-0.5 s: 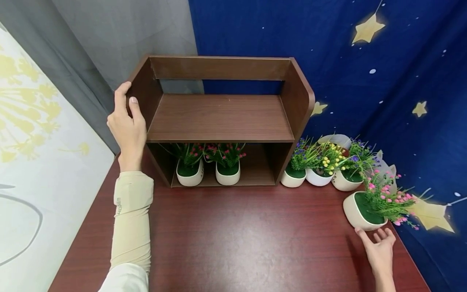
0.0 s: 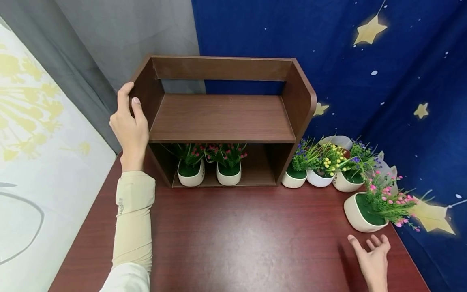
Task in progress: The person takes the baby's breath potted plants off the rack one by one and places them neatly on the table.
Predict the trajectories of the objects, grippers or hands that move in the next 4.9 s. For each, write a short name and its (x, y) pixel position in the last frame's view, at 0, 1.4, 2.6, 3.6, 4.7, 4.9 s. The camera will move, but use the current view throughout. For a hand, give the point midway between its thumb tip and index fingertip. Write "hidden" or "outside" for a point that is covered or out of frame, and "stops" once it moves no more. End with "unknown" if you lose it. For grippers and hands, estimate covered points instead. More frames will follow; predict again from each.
right hand: (365, 236) (302, 230) (259, 206) (233, 175) (227, 176) (228, 178)

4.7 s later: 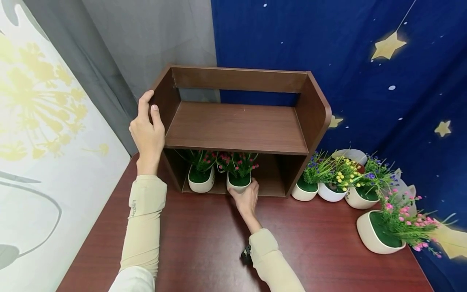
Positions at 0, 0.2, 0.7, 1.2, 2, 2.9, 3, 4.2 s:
pink baby's breath in lettered cream pot: (239, 175) (240, 177) (244, 183) (258, 197) (297, 215) (335, 221) (338, 221) (348, 219)
right hand: (237, 183) (237, 186) (241, 192) (255, 207) (295, 226) (334, 233) (337, 232) (348, 229)

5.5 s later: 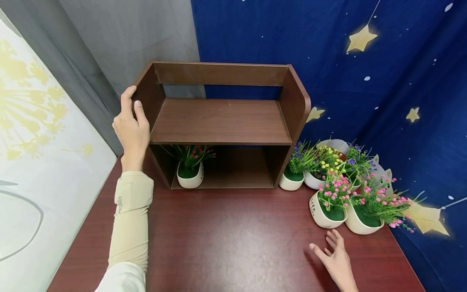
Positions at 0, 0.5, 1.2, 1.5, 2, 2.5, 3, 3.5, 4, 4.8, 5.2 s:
right hand: (320, 237) (297, 235) (278, 231) (273, 228) (265, 222) (261, 219) (258, 218) (254, 216) (248, 214) (242, 211) (240, 211)

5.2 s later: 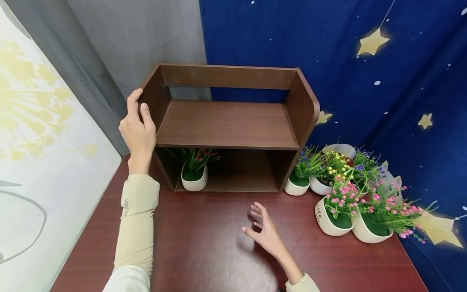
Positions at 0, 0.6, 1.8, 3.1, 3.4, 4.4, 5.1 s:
right hand: (244, 216) (239, 212) (236, 208) (229, 204) (226, 204) (217, 202) (211, 201)

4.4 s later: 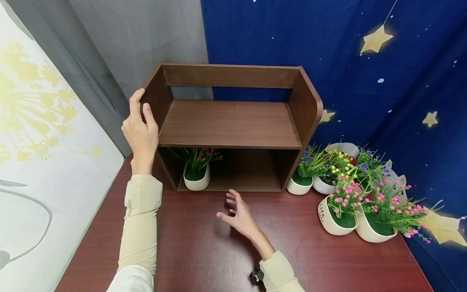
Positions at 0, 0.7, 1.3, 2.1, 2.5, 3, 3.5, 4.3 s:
right hand: (220, 202) (214, 201) (209, 199) (201, 196) (199, 195) (196, 190) (197, 185) (193, 179)

